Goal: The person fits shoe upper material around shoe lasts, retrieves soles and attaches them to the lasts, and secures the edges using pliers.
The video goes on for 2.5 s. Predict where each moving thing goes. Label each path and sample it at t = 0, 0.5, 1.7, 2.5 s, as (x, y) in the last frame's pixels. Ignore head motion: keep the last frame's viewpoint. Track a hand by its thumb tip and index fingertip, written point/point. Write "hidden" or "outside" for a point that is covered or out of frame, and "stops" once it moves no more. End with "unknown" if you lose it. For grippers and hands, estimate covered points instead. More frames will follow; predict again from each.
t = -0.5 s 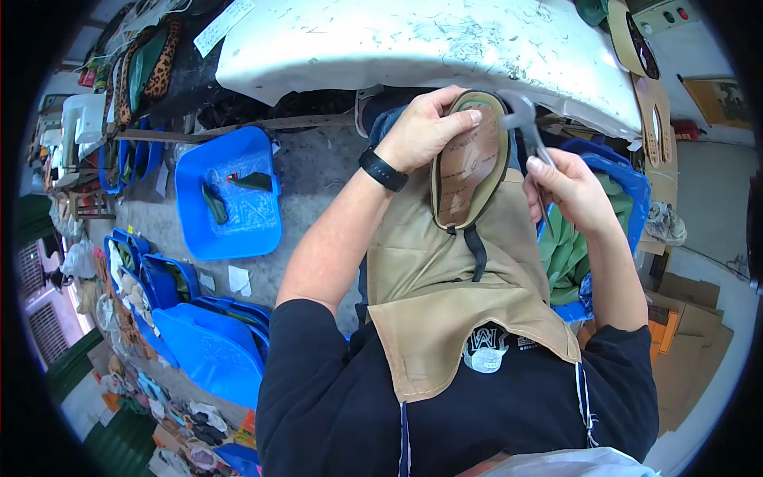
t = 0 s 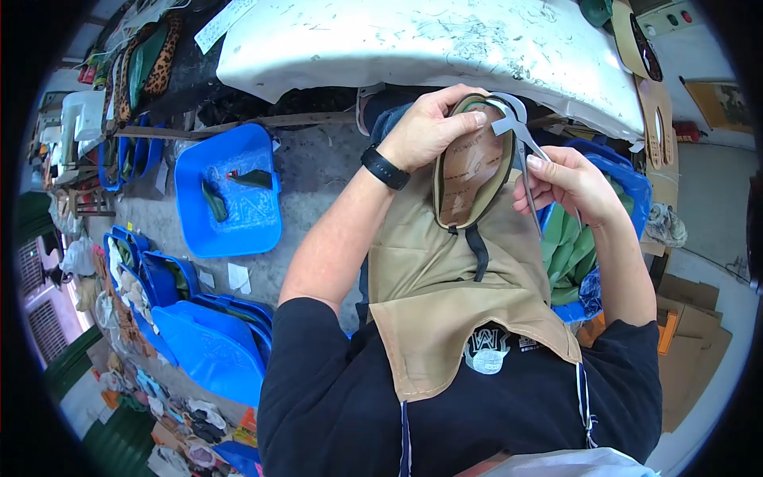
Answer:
metal lasting pliers: (525, 143) (515, 156) (517, 172) (526, 168)
left hand: (480, 119)/(490, 101) (479, 121)/(491, 101) (480, 130)/(488, 113) (468, 168)/(465, 131)
right hand: (529, 155)/(531, 179) (510, 176)/(513, 197) (515, 199)/(521, 216) (531, 192)/(545, 202)

